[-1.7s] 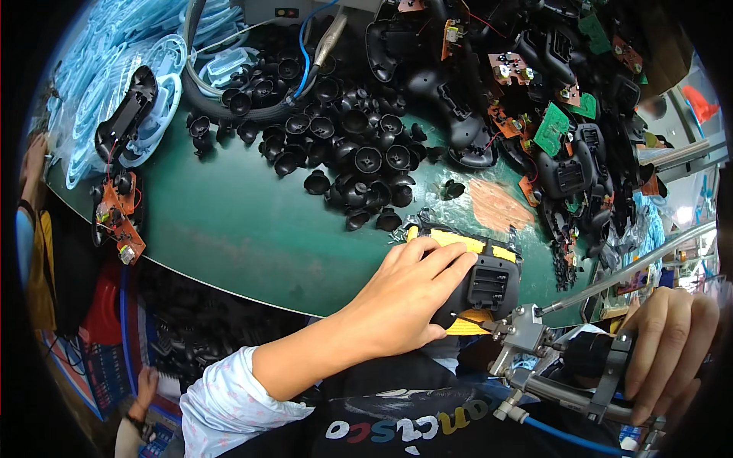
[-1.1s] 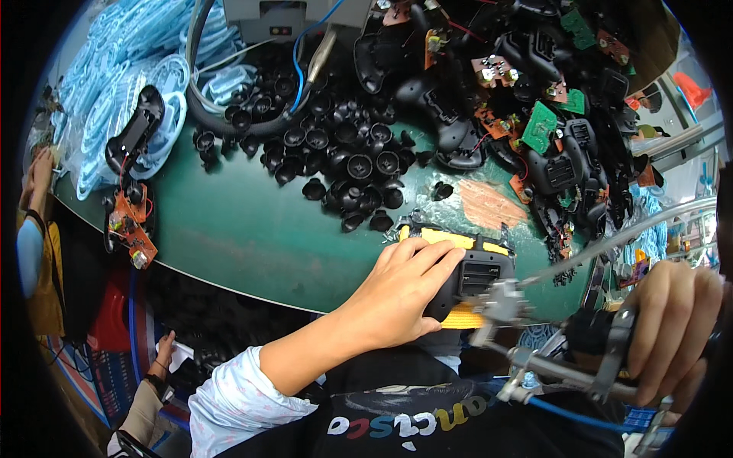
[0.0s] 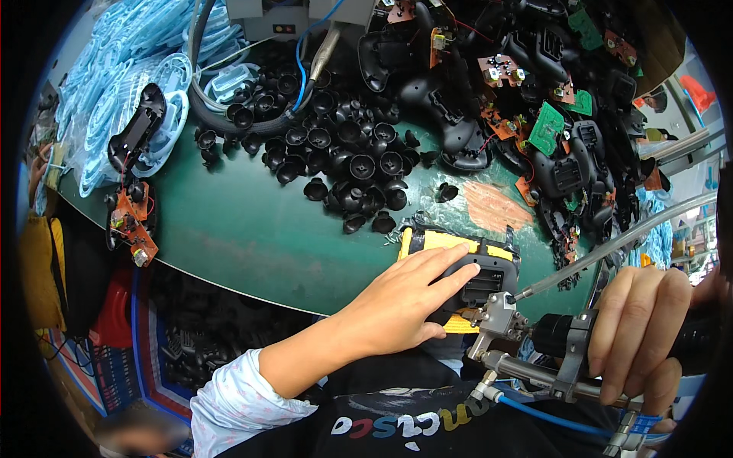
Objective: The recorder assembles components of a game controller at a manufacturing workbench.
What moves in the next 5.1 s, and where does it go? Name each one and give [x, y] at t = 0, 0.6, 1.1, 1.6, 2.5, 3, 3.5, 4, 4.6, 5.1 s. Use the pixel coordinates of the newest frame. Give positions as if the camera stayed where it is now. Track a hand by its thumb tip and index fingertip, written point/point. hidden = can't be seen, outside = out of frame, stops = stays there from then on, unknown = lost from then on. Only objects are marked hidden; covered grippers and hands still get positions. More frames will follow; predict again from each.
assembled black game controller: [470, 282] [468, 283] [472, 294] [476, 304] hidden hidden hidden hidden hidden hidden
hanging power screwdriver with blue hose: [573, 340] [593, 346] [692, 157] [665, 131] stops
black controller back shell: [559, 175] [559, 175] [559, 175] [559, 175] [559, 175] [590, 176] [563, 306] [447, 313] [480, 309] [480, 309]
orange circuit board with joysticks: hidden hidden hidden hidden hidden hidden [525, 280] [464, 234] [481, 258] [475, 261]
left hand: [439, 331]/[478, 267] [435, 329]/[475, 264] [432, 333]/[452, 274] [435, 345]/[453, 280] [273, 332]/[277, 265] [366, 321]/[372, 288] [470, 229]/[512, 296] [451, 217]/[451, 230] [469, 277]/[466, 252] [463, 283]/[465, 249]

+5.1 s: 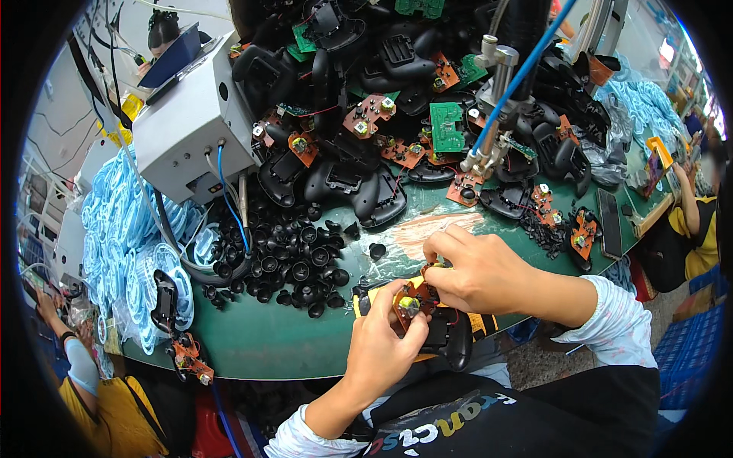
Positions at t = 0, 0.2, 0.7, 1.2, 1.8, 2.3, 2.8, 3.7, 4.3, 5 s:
black controller back shell: [438, 332] [438, 332] [431, 333] [445, 320] [445, 320] [445, 320] [445, 320] [445, 320] [435, 330] [431, 321]
orange circuit board with joysticks: [419, 295] [421, 303] [401, 307] [402, 313] [402, 316] [425, 307] [424, 304] [426, 288] [451, 297] [431, 318]
small black button piece: hidden hidden hidden hidden hidden [464, 314] [449, 308] hidden hidden hidden
left hand: [417, 316]/[409, 288] [419, 319]/[412, 287] [404, 326]/[390, 294] [399, 326]/[400, 298] [401, 327]/[394, 302] [429, 318]/[420, 296] [435, 316]/[429, 299] [423, 348]/[393, 279] [434, 357]/[408, 349] [427, 362]/[417, 344]
right hand: [442, 290]/[443, 279] [439, 287]/[442, 275] [449, 354]/[443, 323] [558, 261]/[559, 255] [544, 272]/[547, 268] [471, 312]/[469, 305] [454, 313]/[454, 306] [449, 276]/[438, 249] [477, 285]/[476, 262] [454, 313]/[452, 292]

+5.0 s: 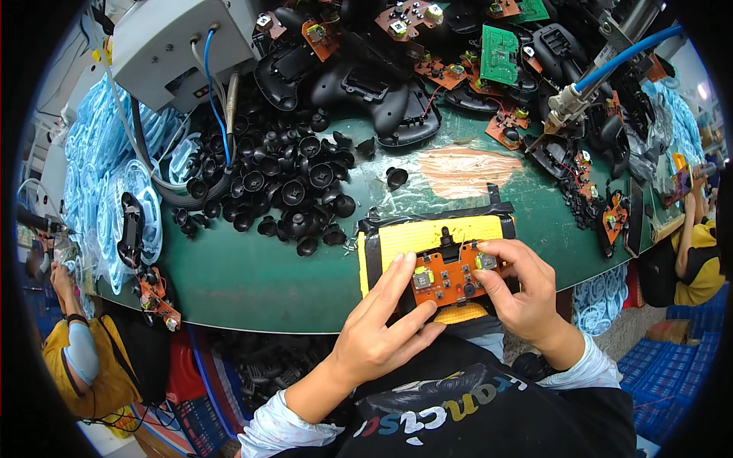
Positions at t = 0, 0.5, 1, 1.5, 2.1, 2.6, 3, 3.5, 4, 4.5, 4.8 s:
black thumbstick cap: [396, 177] [396, 177] [396, 177] [396, 177] [495, 194] [501, 225] [492, 261] [482, 265] stops
black thumbstick cap: hidden hidden hidden hidden hidden [332, 261] [366, 289] [426, 274] stops
left hand: [434, 327]/[429, 306] [425, 325]/[428, 304] [423, 322]/[430, 306] [428, 319]/[429, 303] [348, 242]/[334, 231] [334, 271]/[332, 243] [365, 305]/[356, 283] [428, 294]/[420, 273] [424, 294]/[426, 269] stops
right hand: [478, 274]/[483, 249] [485, 277]/[479, 251] [487, 285]/[473, 272] [479, 260]/[467, 245] [501, 211]/[502, 201] [512, 243]/[509, 235] [501, 272]/[509, 260] [488, 278]/[497, 266] [495, 284]/[491, 269] [493, 278]/[489, 264] [492, 279]/[488, 265]

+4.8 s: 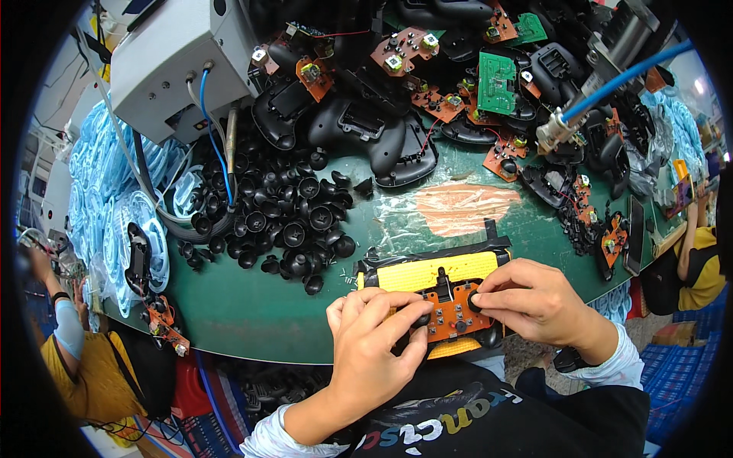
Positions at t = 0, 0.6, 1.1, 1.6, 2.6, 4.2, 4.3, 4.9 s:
black controller back shell: [450, 317] [450, 317] [418, 304] [405, 312] [405, 312] [443, 330] [443, 329] [445, 347]
orange circuit board with joysticks: [450, 313] [450, 313] [434, 302] [431, 306] hidden hidden hidden hidden
black controller front shell with holes: hidden hidden hidden hidden [501, 285] [442, 314] [442, 312] [450, 337]
left hand: [424, 331]/[424, 307] [422, 319]/[420, 302] [418, 335]/[388, 265] [358, 330]/[350, 309] [461, 319]/[448, 244] [421, 341]/[397, 291] [421, 341]/[397, 291] [446, 363]/[436, 329]
right hand: [486, 314]/[482, 302] [484, 312]/[484, 303] [522, 246]/[527, 216] [630, 117]/[631, 103] [561, 316]/[589, 245] [465, 346]/[467, 298] [465, 347]/[467, 298] [462, 365]/[469, 320]

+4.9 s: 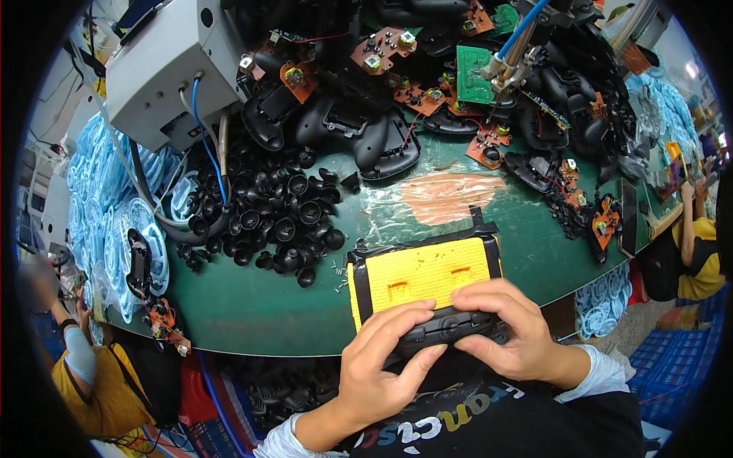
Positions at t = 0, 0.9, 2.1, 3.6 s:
hanging power screwdriver with blue hose: [530, 40] [530, 40] [530, 40] [624, 319]
black controller back shell: [441, 337] [448, 333] [437, 294] [451, 282]
black controller front shell with holes: [441, 322] [448, 336] [437, 313] [443, 295]
left hand: [439, 349]/[426, 313] [443, 349]/[441, 319] [408, 332]/[398, 313] [430, 318]/[478, 287]
right hand: [455, 350]/[458, 303] [452, 350]/[457, 319] [468, 315]/[468, 290] unknown

